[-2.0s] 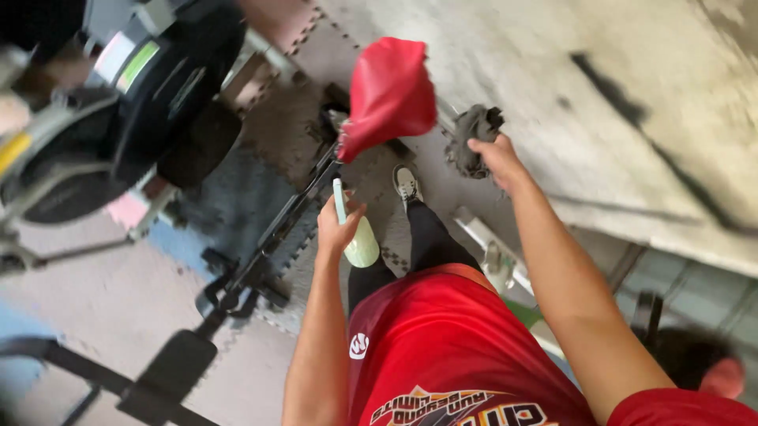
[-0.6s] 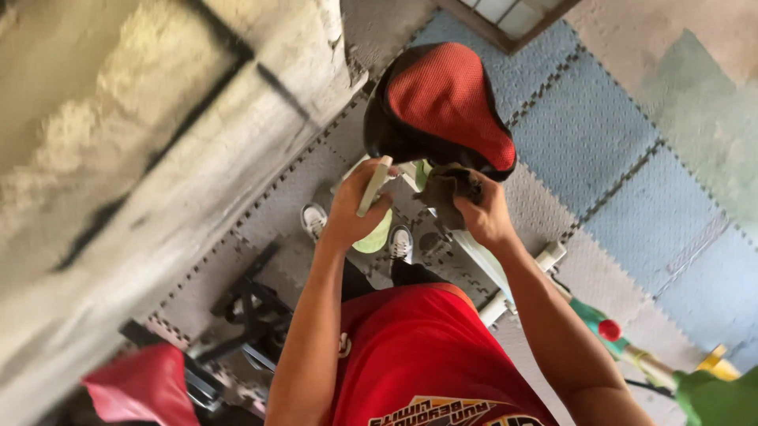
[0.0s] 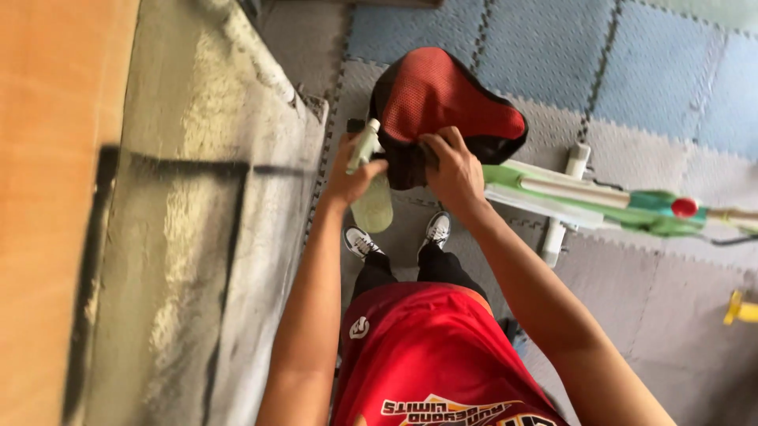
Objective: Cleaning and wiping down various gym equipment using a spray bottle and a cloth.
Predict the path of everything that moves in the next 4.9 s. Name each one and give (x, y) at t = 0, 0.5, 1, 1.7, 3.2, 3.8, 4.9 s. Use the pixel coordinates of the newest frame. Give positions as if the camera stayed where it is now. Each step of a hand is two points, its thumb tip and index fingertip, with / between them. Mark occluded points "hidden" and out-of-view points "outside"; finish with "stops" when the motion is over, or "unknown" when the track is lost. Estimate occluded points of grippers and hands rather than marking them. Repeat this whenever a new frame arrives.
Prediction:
pale green spray bottle: (370, 189) (365, 180) (347, 195) (356, 212) (372, 213) (381, 230) (393, 235)
dark grey-brown cloth: (411, 164) (449, 153) (406, 186) (484, 189) (523, 132) (515, 162) (504, 172)
red and black mesh seat cover: (443, 106) (439, 103) (423, 121) (427, 129) (435, 112) (430, 119) (423, 124)
left hand: (385, 168)/(380, 136) (383, 163)/(376, 101) (353, 166)/(365, 129) (366, 173)/(372, 172) (361, 161)/(370, 155) (373, 185)/(382, 187) (396, 201)/(393, 197)
right hand: (425, 157)/(423, 137) (452, 127)/(454, 127) (413, 189)/(403, 165) (498, 151)/(488, 146) (511, 102)/(508, 96) (519, 132)/(517, 130) (503, 151)/(512, 147)

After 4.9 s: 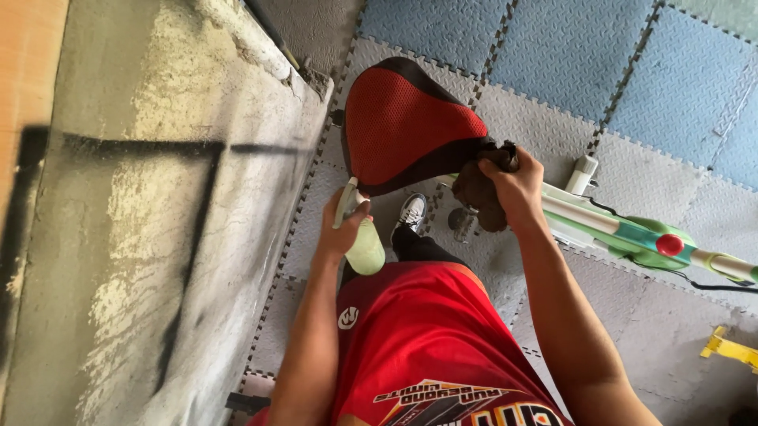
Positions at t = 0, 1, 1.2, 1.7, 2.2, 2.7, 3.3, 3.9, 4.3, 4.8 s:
pale green spray bottle: (360, 234) (451, 191) (457, 190) (463, 193) (465, 197) (461, 201) (458, 198) (445, 191) (392, 207) (388, 211)
dark grey-brown cloth: (482, 187) (484, 194) (489, 188) (502, 179) (515, 173) (494, 192) (479, 199) (488, 125) (446, 76) (387, 73)
left hand: (367, 202)/(366, 196) (466, 181)/(456, 130) (464, 183)/(463, 137) (466, 187)/(468, 137) (469, 184)/(470, 140) (462, 183)/(465, 145) (461, 184)/(463, 147) (453, 179)/(454, 145) (393, 170)/(362, 136) (392, 177)/(379, 145)
right hand: (483, 165)/(494, 161) (491, 171)/(488, 171) (490, 169)/(484, 168) (501, 136)/(483, 139) (513, 129)/(503, 137) (499, 157)/(494, 165) (487, 163)/(474, 160) (474, 99)/(463, 96) (425, 36)/(437, 38) (416, 87)/(383, 63)

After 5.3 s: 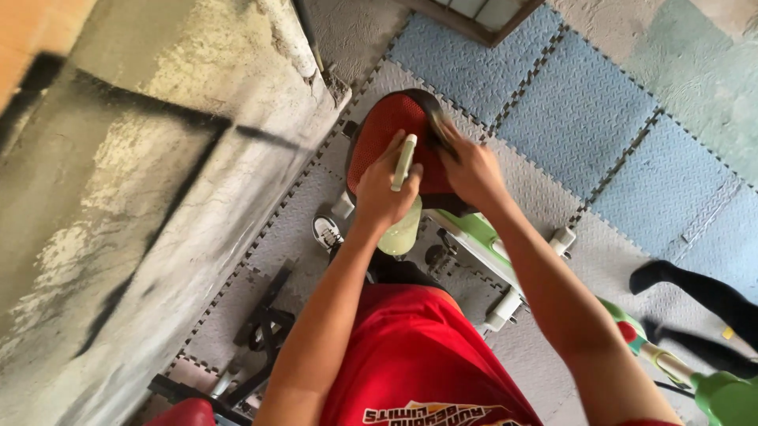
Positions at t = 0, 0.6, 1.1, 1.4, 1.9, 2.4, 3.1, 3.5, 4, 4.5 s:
pale green spray bottle: (400, 211) (401, 212) (334, 262) (314, 280) (302, 279) (310, 244) (326, 199) (321, 208) (333, 196) (327, 213)
dark grey-brown cloth: (443, 133) (474, 163) (421, 160) (397, 95) (390, 187) (395, 146) (327, 102) (370, 139) (353, 136) (351, 129)
left hand: (415, 166)/(410, 137) (408, 167)/(399, 135) (352, 235)/(355, 223) (330, 251)/(333, 239) (316, 251)/(318, 237) (325, 211)/(328, 202) (337, 168)/(336, 162) (323, 172)/(322, 168) (334, 163)/(332, 155) (326, 179)/(322, 169)
right hand: (441, 150)/(436, 118) (481, 179)/(481, 184) (397, 201)/(385, 175) (358, 133)/(351, 111) (405, 245)/(372, 220) (409, 144)/(401, 131) (330, 105)/(339, 100) (391, 134)/(382, 140) (366, 137)/(365, 143) (359, 147)/(359, 142)

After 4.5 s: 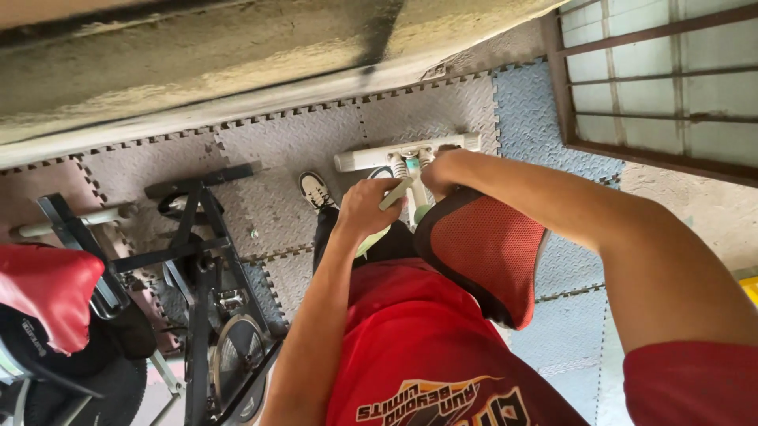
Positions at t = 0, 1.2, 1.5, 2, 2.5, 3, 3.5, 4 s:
pale green spray bottle: (378, 227) (322, 269) (295, 288) (331, 308) (385, 321) (400, 337) (392, 341) (389, 343)
dark grey-brown cloth: (445, 154) (443, 182) (468, 186) (486, 289) (493, 354) (461, 320) (463, 253) (467, 241)
left hand: (404, 200)/(405, 183) (356, 255)/(360, 243) (329, 279)/(339, 262) (367, 302)/(380, 279) (415, 310)/(419, 298) (420, 324)/(426, 308) (406, 331)/(408, 315) (398, 335)/(402, 321)
right hand: (438, 177)/(441, 169) (439, 202)/(443, 193) (441, 215)/(434, 199) (459, 313)/(459, 301) (506, 361)/(503, 358) (459, 330)/(468, 316) (460, 272)/(461, 241) (470, 273)/(468, 258)

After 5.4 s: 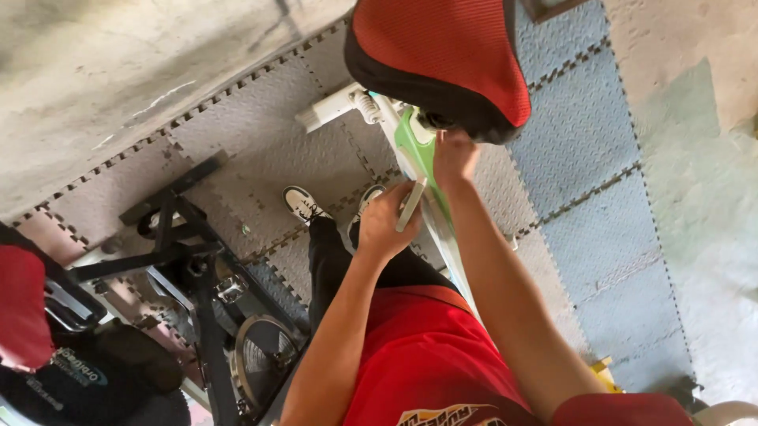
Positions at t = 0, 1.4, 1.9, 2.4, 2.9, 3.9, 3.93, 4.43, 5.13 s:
pale green spray bottle: (405, 215) (380, 163) (351, 162) (328, 155) (328, 152) (336, 152) (336, 153) (349, 171) (366, 171)
dark grey-brown cloth: hidden (458, 152) (386, 94) (445, 90) hidden hidden hidden hidden hidden
left hand: (416, 203)/(418, 185) (391, 148)/(392, 140) (362, 154)/(369, 144) (337, 147)/(343, 140) (337, 145)/(341, 137) (345, 146)/(349, 136) (346, 147)/(349, 138) (359, 164)/(364, 155) (376, 163)/(379, 153)
right hand: (453, 135)/(455, 114) (447, 157)/(451, 141) (391, 94)/(389, 78) (402, 94)/(421, 101) (403, 98)/(413, 99) (419, 150)/(423, 131) (422, 144)/(423, 125) (414, 142)/(410, 122) (429, 146)/(419, 132)

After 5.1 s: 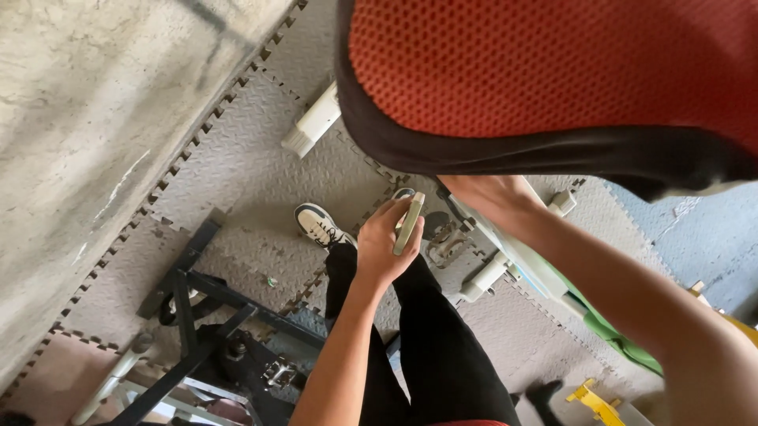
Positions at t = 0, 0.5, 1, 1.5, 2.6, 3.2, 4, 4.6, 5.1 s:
pale green spray bottle: (406, 230) (459, 226) (473, 234) (477, 228) (407, 266) (398, 266) (386, 273) (406, 265) (404, 268)
dark grey-brown cloth: hidden hidden hidden hidden (461, 139) (449, 147) (501, 193) (426, 148) (463, 190)
left hand: (418, 215)/(416, 198) (475, 213)/(470, 196) (485, 221)/(486, 205) (488, 208)/(487, 193) (419, 250)/(415, 238) (407, 251)/(399, 236) (400, 258)/(394, 242) (416, 253)/(411, 240) (412, 256)/(406, 244)
right hand: (474, 154)/(456, 139) (524, 158)/(526, 158) (553, 144)/(552, 138) (531, 153)/(530, 142) (454, 161)/(432, 146) (445, 166)/(446, 158) (493, 209)/(484, 198) (413, 173)/(411, 167) (485, 209)/(460, 190)

